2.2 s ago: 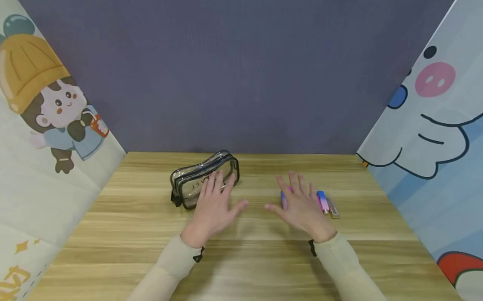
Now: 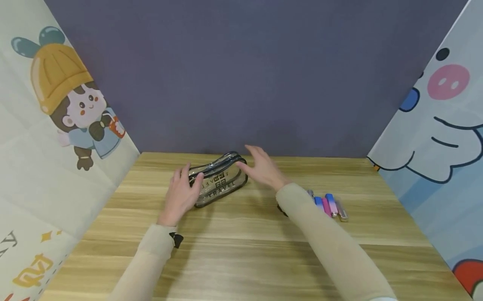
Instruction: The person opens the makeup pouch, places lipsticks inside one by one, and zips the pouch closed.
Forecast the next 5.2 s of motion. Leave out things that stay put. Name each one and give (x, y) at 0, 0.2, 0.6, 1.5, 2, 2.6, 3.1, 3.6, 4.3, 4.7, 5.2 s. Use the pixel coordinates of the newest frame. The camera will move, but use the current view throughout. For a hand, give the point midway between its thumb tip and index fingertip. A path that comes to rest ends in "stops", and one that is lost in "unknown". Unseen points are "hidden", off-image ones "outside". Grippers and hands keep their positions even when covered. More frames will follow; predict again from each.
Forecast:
clear makeup pouch with black trim: (214, 180) (215, 180) (218, 180) (235, 183) (244, 185) (248, 187) stops
left hand: (196, 168) (196, 169) (198, 169) (215, 167) (224, 167) (230, 168) (230, 168) (221, 168) (215, 180) (215, 185) (216, 189)

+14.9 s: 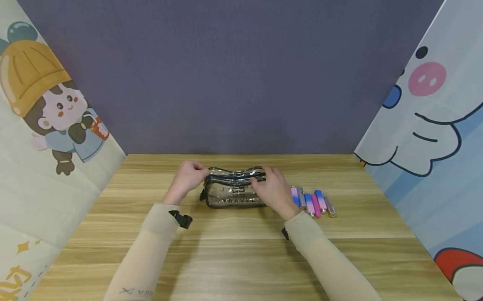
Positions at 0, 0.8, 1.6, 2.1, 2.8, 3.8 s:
left hand: (208, 173) (210, 172) (212, 173) (212, 174) (216, 175) (219, 175)

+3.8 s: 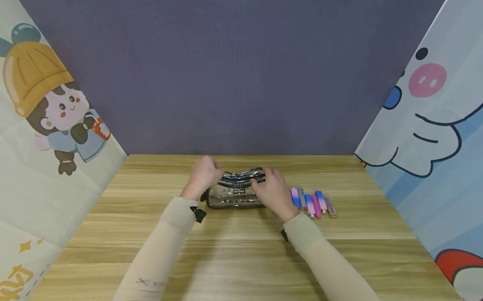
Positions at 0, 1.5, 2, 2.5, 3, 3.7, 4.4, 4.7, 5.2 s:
left hand: (220, 175) (231, 180) (234, 180) (237, 180) (235, 173) (226, 177) (222, 176) (222, 182) (221, 185)

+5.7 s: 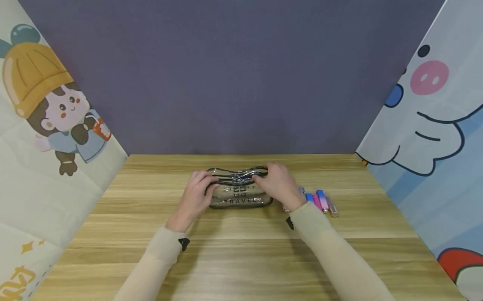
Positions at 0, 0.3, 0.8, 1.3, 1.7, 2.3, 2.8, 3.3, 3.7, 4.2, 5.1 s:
right hand: (259, 172) (253, 172) (241, 175) (240, 181) (242, 182) (240, 179) (243, 179) (247, 179) (248, 179) (249, 180) (254, 178)

